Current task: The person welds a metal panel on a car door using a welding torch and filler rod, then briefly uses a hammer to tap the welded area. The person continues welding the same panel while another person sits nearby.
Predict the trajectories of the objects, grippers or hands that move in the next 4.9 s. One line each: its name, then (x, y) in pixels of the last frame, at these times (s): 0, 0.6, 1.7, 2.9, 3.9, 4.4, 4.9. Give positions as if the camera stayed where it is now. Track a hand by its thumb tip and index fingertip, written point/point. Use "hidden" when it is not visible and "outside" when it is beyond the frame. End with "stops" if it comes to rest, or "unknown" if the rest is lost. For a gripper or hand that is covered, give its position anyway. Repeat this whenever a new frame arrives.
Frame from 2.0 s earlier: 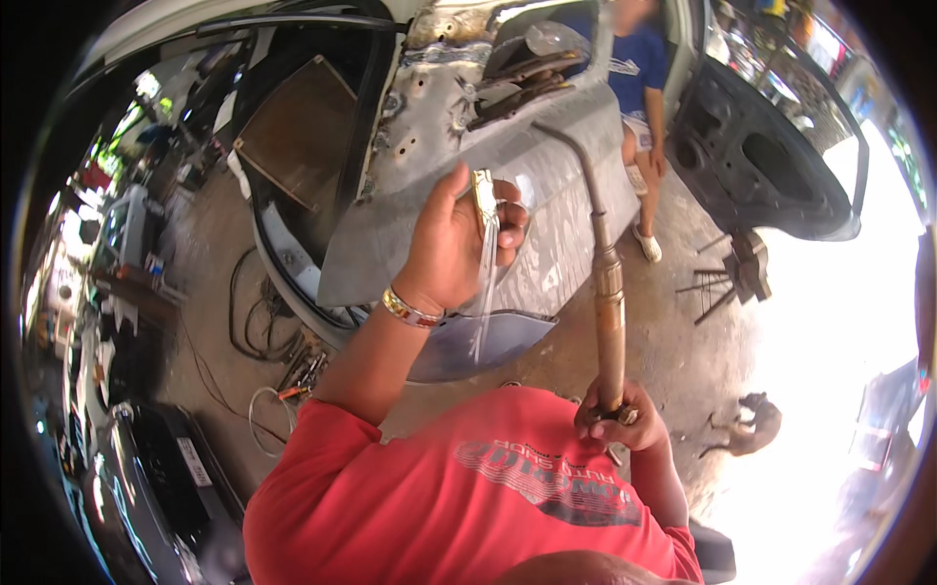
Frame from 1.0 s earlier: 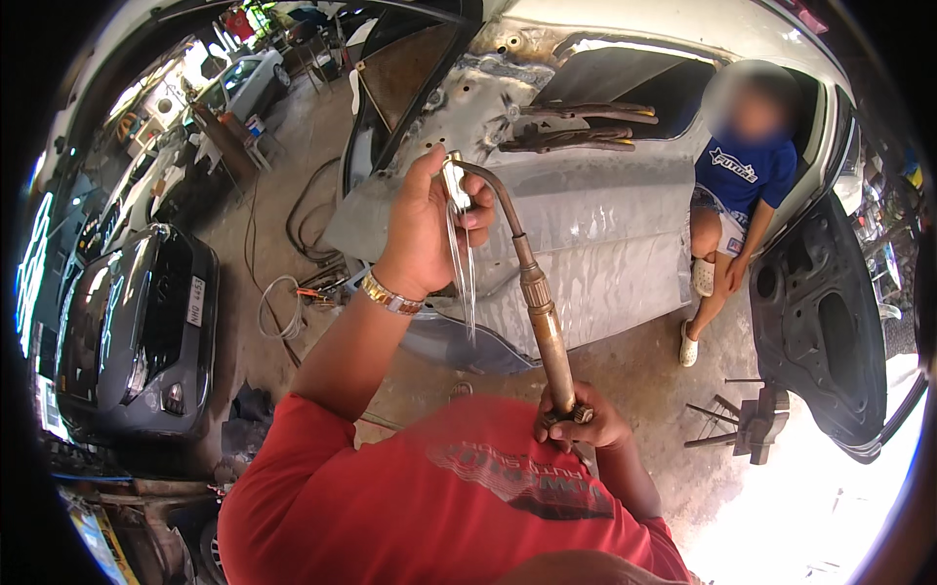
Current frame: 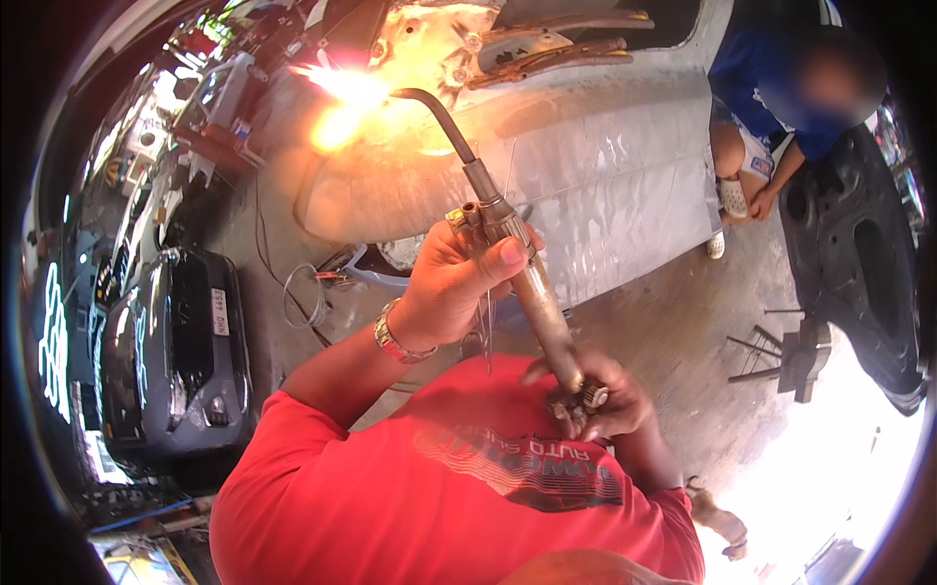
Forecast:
brass welding torch: (509, 241) (438, 258) (544, 180) stops
small gold lighter: (466, 224) (407, 268) (398, 167) (412, 164) stops
thin metal filler rod: (485, 314) (423, 343) (430, 123) (444, 112) stops
left hand: (513, 248)/(533, 242) (453, 307)/(483, 257) (433, 161)/(431, 128) (444, 153)/(442, 122) stops
right hand: (587, 428)/(574, 397) (513, 428)/(535, 418) (522, 334)/(543, 328) stops

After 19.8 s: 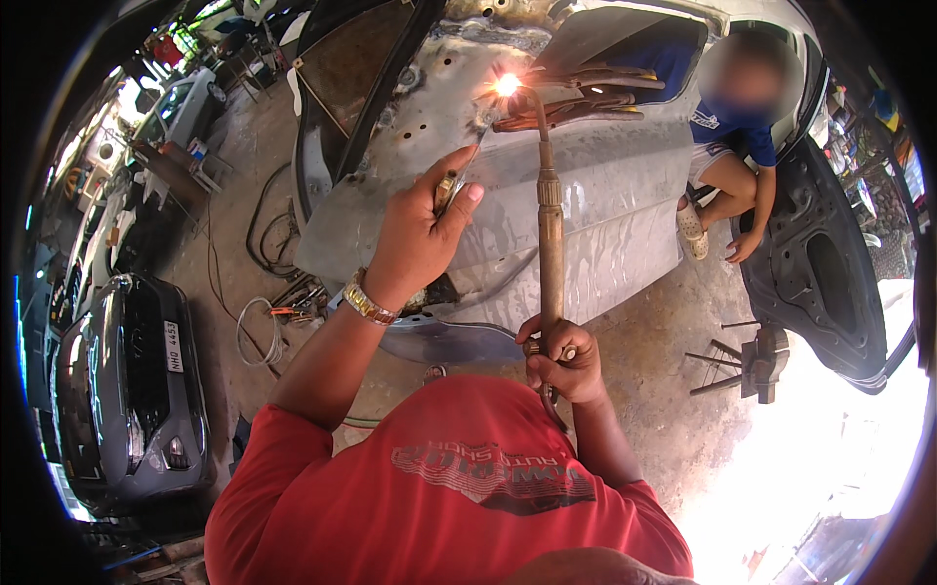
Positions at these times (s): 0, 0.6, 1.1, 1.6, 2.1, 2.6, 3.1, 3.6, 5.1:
thin metal filler rod: (479, 145) (476, 145) (477, 146) (477, 146) (477, 146) (477, 147) (477, 150) (477, 148) (458, 166)
left hand: (479, 190)/(472, 154) (476, 192)/(468, 157) (478, 192)/(470, 155) (477, 193)/(470, 155) (477, 191)/(470, 155) (477, 193)/(470, 156) (478, 195)/(473, 161) (476, 192)/(470, 157) (474, 190)/(469, 185)

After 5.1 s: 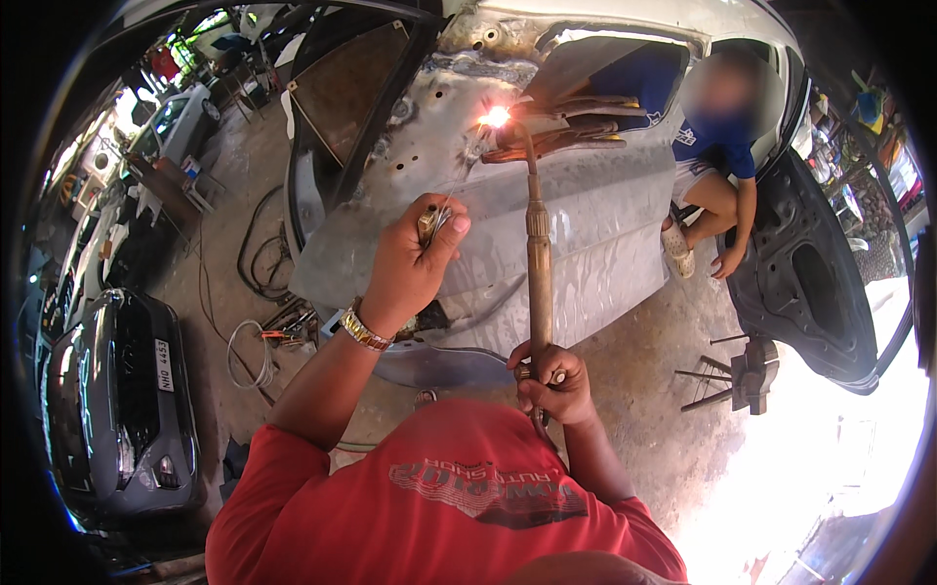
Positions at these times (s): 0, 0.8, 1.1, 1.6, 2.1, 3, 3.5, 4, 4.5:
small gold lighter: (427, 228) (424, 214) (426, 211) (419, 209) (412, 217) (420, 204) stops
thin metal filler rod: (451, 196) (456, 176) (457, 175) (454, 173) (453, 179) (456, 172) stops
left hand: (466, 219)/(461, 214) (458, 214)/(452, 197) (458, 211)/(455, 193) (450, 202)/(448, 203) (438, 212)/(441, 219) (450, 197)/(454, 204) (451, 197)/(454, 204) unknown

